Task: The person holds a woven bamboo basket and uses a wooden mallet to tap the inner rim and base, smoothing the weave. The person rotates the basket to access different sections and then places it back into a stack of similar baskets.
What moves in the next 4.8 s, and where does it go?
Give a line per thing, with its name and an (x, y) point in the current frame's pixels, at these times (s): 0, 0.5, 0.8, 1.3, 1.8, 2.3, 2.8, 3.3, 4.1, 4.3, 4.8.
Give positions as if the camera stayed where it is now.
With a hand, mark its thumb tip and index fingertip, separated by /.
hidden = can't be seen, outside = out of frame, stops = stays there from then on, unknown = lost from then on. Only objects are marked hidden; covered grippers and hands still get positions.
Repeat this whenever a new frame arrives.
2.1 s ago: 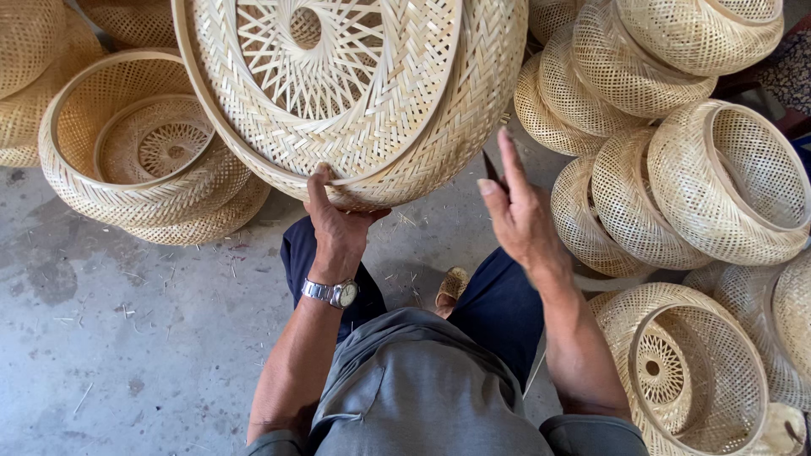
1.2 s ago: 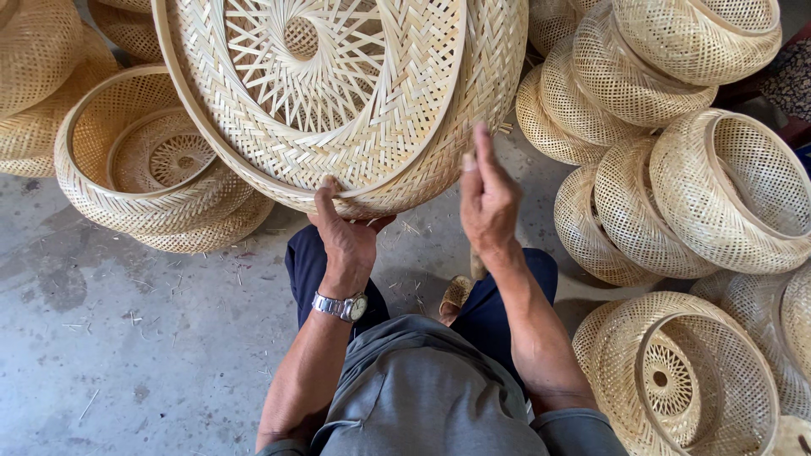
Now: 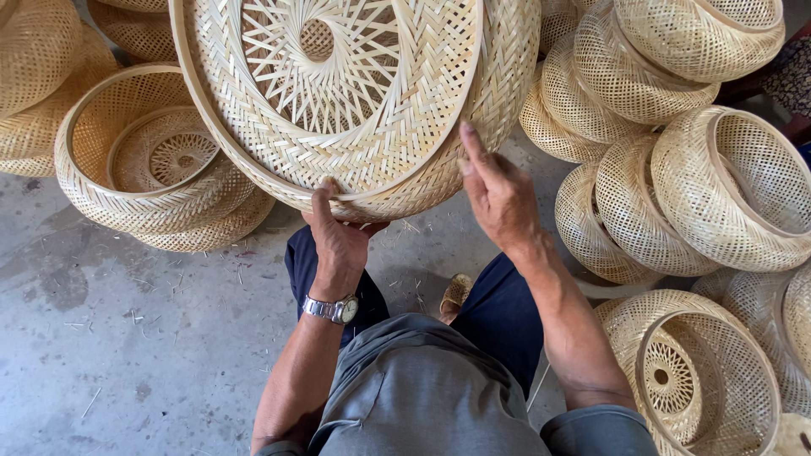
round woven bamboo basket: (355, 68) (367, 72) (374, 79) (392, 116) (435, 148) (456, 173) (459, 173) (462, 176) (484, 162) (507, 172) (511, 175)
wooden-handled knife: (494, 203) (592, 216) (576, 224) (580, 221) (546, 273) (506, 315) (498, 321) (498, 316) (501, 312) (497, 315) (485, 323)
left hand: (326, 187)/(323, 173) (312, 182)/(330, 173) (312, 189)/(338, 175) (315, 238)/(316, 209) (320, 240)/(282, 182) (316, 221)/(295, 177) (327, 206)/(310, 164) (295, 218)/(304, 171) (310, 203)/(340, 176) (358, 214)/(372, 169) (380, 167)/(410, 178)
right hand: (462, 163)/(469, 124) (616, 140)/(639, 99) (565, 163)/(559, 166) (609, 147)/(578, 137) (589, 209)/(550, 223) (555, 252)/(532, 236) (543, 252)/(521, 238) (550, 255)/(528, 239) (557, 220)/(526, 202) (547, 211)/(515, 196) (519, 223)/(492, 217)

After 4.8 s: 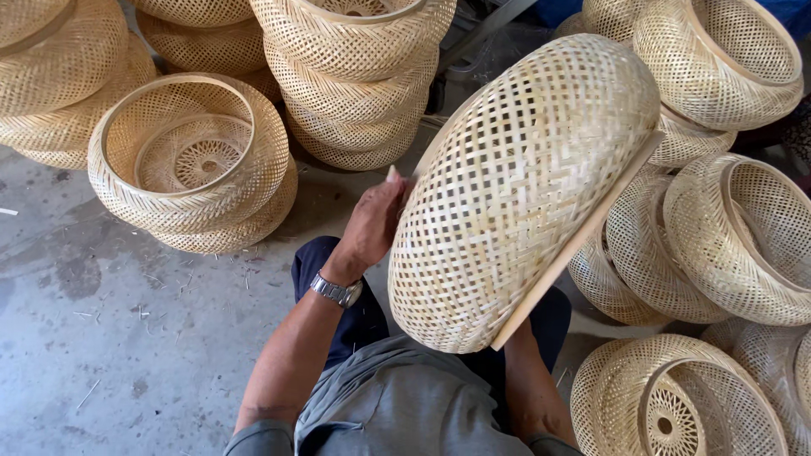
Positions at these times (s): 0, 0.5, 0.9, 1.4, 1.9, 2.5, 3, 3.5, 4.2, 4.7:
round woven bamboo basket: (522, 194) (485, 189) (434, 165) (417, 157) (404, 140) (383, 134) (379, 134) (376, 132) (389, 142) (416, 163)
wooden-handled knife: (482, 337) (470, 343) (502, 312) (592, 227) (527, 270) (536, 231) (556, 201) (546, 221) (553, 233) (496, 253)
left hand: (397, 173)/(425, 187) (435, 183)/(456, 192) (420, 172)/(438, 186) (414, 165)/(435, 177) (382, 150)/(406, 153) (364, 146)/(389, 144) (368, 154)/(390, 146) (367, 152)/(388, 146) (363, 161)/(364, 137) (357, 176)/(364, 157)
right hand: (525, 242)/(499, 234) (504, 256)/(484, 256) (549, 240)/(565, 191) (473, 210)/(451, 159) (436, 274)/(409, 251) (427, 228)/(405, 157) (444, 172)/(423, 116) (424, 214)/(392, 161) (540, 165)/(524, 183) (505, 201)/(473, 204)

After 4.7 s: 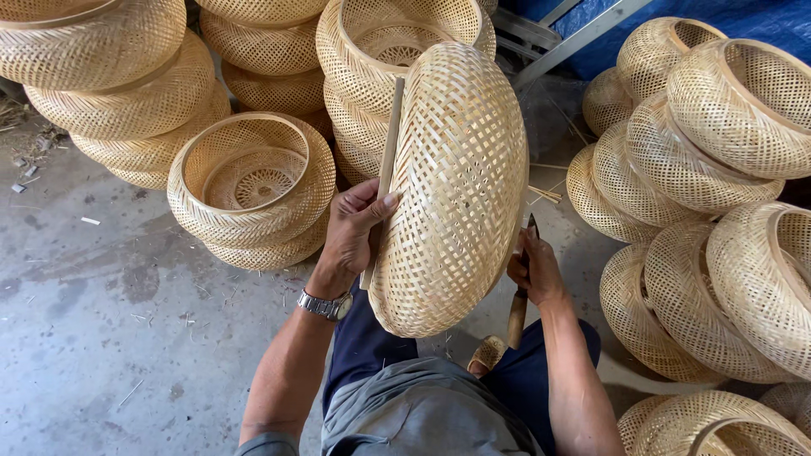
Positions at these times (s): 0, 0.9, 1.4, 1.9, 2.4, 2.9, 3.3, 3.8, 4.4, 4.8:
round woven bamboo basket: (449, 189) (436, 168) (442, 162) (452, 178) (488, 200) (505, 169) (498, 152) (472, 152) (309, 128) (193, 107)
wooden-handled knife: (523, 281) (500, 268) (503, 258) (509, 324) (510, 359) hidden hidden hidden (528, 340) (556, 354)
left hand: (394, 198)/(400, 181) (376, 151)/(396, 156) (384, 183)/(397, 175) (438, 217)/(425, 219) (543, 299)/(514, 266) (568, 348)/(553, 298) (564, 345)/(554, 294) (545, 325)/(511, 256) (271, 119)/(247, 129) (289, 94)/(241, 61)
right hand: (534, 230)/(502, 231) (508, 214)/(496, 239) (512, 201)/(501, 230) (527, 257)/(498, 267) (553, 296)/(527, 291) (550, 306)/(526, 292) (548, 305)/(522, 290) (539, 266)/(513, 252) (549, 275)/(501, 281) (568, 309)/(513, 318)

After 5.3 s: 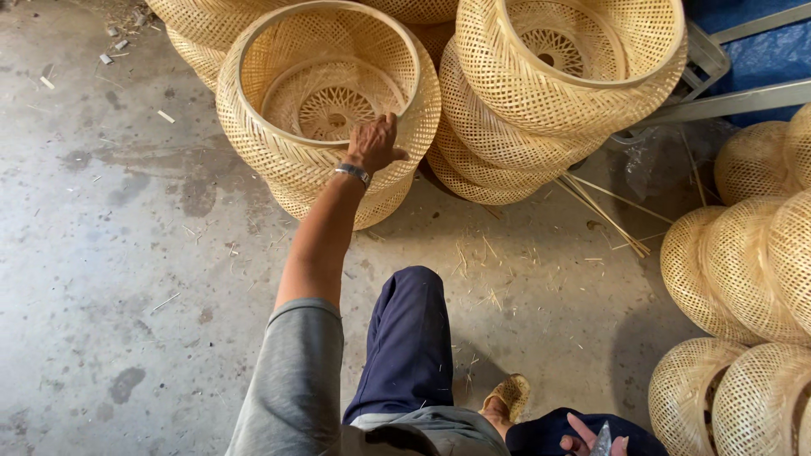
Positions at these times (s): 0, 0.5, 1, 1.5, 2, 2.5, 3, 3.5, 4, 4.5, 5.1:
round woven bamboo basket: (329, 89) (330, 93) (320, 68) (323, 73) (326, 81) (319, 94) stops
wooden-handled knife: (601, 443) (561, 417) (550, 415) (547, 418) (547, 415) (540, 417) (523, 429) (516, 452) outside outside outside
left hand: (412, 159)/(393, 119) (301, 139)/(228, 141) (279, 107)/(222, 125) (293, 108)/(236, 133) (302, 111)/(240, 136) (319, 141)/(263, 140) (429, 342)/(417, 291) (426, 349)/(434, 311) (417, 380)/(431, 346) (454, 329)/(455, 292) (460, 326)/(462, 300)
right hand: (591, 382)/(535, 379) (542, 375)/(509, 372) (518, 398)/(519, 369) (523, 408)/(525, 379) (518, 391)/(507, 373) (522, 394)/(511, 379) (508, 409)/(504, 397) (508, 420)/(500, 407) (494, 434)/(486, 425) outside/(593, 436) outside/(604, 443)

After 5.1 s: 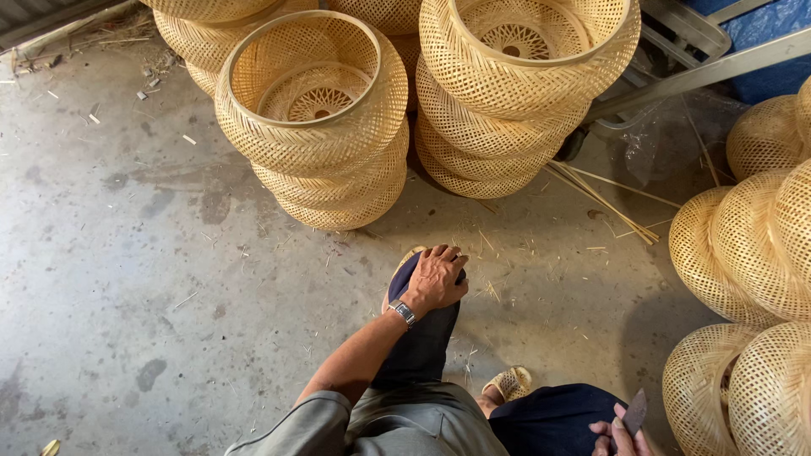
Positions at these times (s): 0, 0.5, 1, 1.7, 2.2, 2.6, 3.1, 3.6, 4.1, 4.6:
wooden-handled knife: (631, 424) (633, 418) (637, 413) (637, 426) (584, 441) outside outside outside outside outside
left hand: (464, 282)/(464, 259) (454, 279)/(455, 256) (447, 277)/(447, 252) (443, 277)/(445, 255) (430, 266)/(433, 252) (422, 251)/(423, 239) (458, 259)/(461, 248) unknown
right hand: (614, 406)/(613, 382) (606, 385)/(609, 365) (606, 385)/(608, 369) (617, 399)/(618, 385) (608, 410)/(605, 392) outside outside outside outside outside

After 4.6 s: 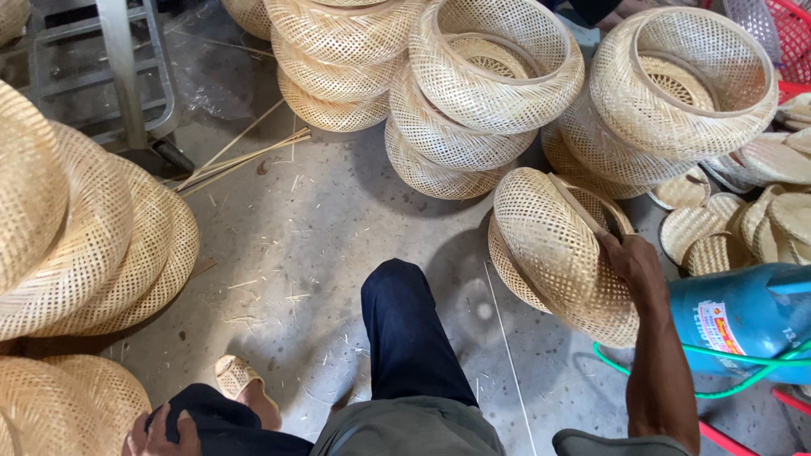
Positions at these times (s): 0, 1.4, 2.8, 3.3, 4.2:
wooden-handled knife: (615, 243) (461, 164) hidden (473, 266) (452, 252)
round woven bamboo basket: (570, 256) (268, 288) (238, 287) (221, 281) (198, 318)
left hand: (186, 402)/(167, 398) (156, 329)/(201, 275) (144, 341)/(92, 311) (128, 347)/(92, 318) (176, 384)/(146, 369)
right hand: (598, 231)/(612, 250) (443, 169)/(443, 164) (428, 174)/(407, 170) (474, 224)/(457, 238) (449, 214)/(434, 211)

